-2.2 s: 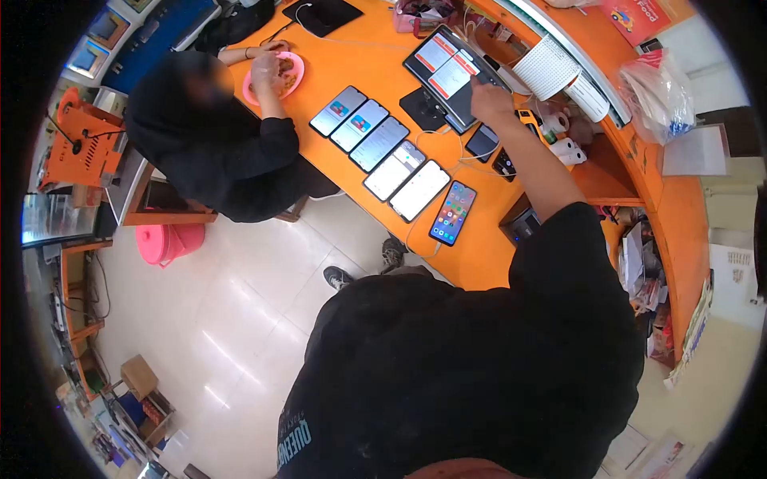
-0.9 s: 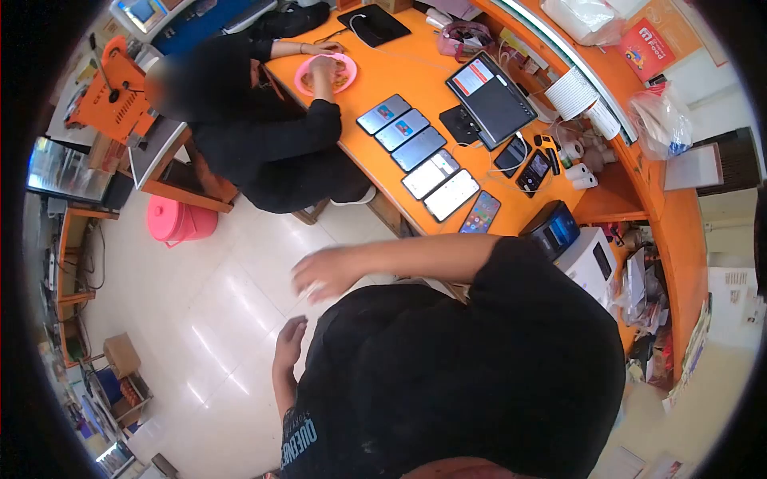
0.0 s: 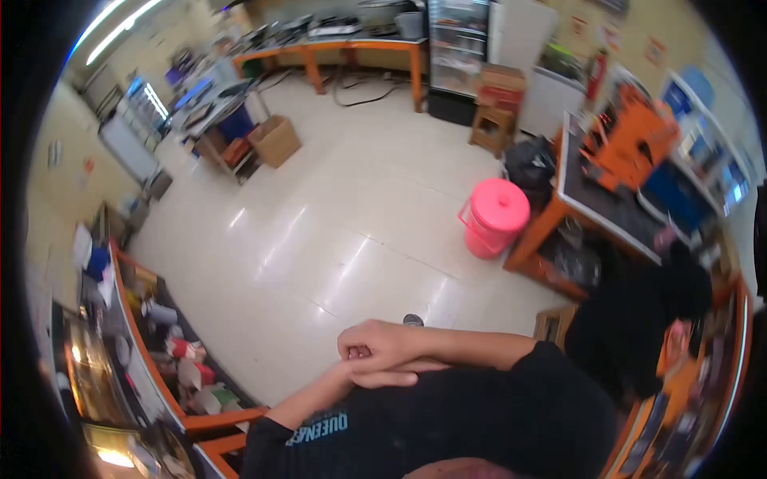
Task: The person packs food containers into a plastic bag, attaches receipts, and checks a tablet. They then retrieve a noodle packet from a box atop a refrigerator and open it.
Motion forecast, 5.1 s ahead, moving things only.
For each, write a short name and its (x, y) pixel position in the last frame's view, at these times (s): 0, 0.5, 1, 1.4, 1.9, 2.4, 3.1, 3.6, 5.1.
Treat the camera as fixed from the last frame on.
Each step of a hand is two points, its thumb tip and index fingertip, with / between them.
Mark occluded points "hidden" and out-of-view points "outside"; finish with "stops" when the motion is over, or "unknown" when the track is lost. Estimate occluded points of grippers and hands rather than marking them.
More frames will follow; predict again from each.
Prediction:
left hand: (410, 375)/(443, 360) (289, 160)/(307, 150) (284, 89)/(297, 88) (298, 59)/(308, 60) (336, 35)/(344, 37) (390, 17)/(398, 20) outside stops
right hand: (347, 370)/(357, 359) (257, 185)/(263, 181) (261, 89)/(268, 92) (282, 57)/(285, 60) (327, 34)/(331, 35) (391, 11)/(395, 13) outside outside outside

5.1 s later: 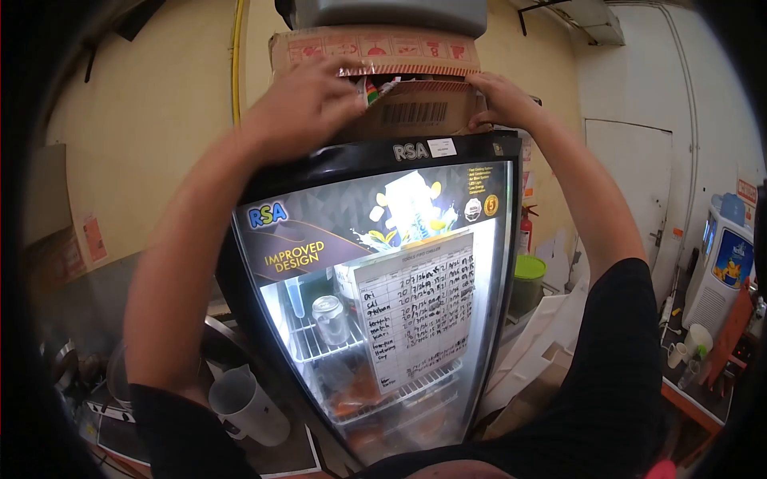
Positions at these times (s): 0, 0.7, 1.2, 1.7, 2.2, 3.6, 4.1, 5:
white instant noodle packet: hidden hidden (410, 106) (390, 104) (391, 104) outside (111, 439) hidden
white instant noodle packet: hidden hidden hidden hidden (400, 106) outside (139, 448) (114, 424)
left hand: (357, 102)/(349, 91) (326, 56)/(312, 22) (352, 62)/(346, 28) (357, 46)/(328, 26) (333, 33)/(305, 12) unknown
right hand: (475, 121)/(465, 78) (481, 118)/(490, 101) (441, 122)/(421, 95) (397, 101)/(386, 81) (407, 86)/(393, 78) (162, 470)/(158, 472) (109, 428)/(108, 428) unknown

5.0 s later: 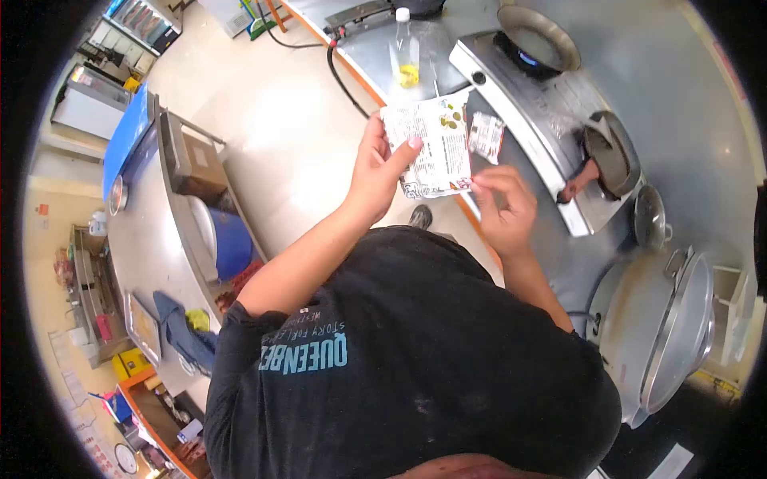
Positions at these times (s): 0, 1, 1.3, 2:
white instant noodle packet: (429, 146) (451, 52) (458, 61) (493, 80)
left hand: (418, 140)/(408, 111) (443, 52)/(447, 47) (451, 63)/(447, 57) (486, 75)/(488, 70)
right hand: (472, 182)/(477, 175) (450, 51)/(453, 48) (455, 57)/(457, 54) (496, 71)/(502, 69)

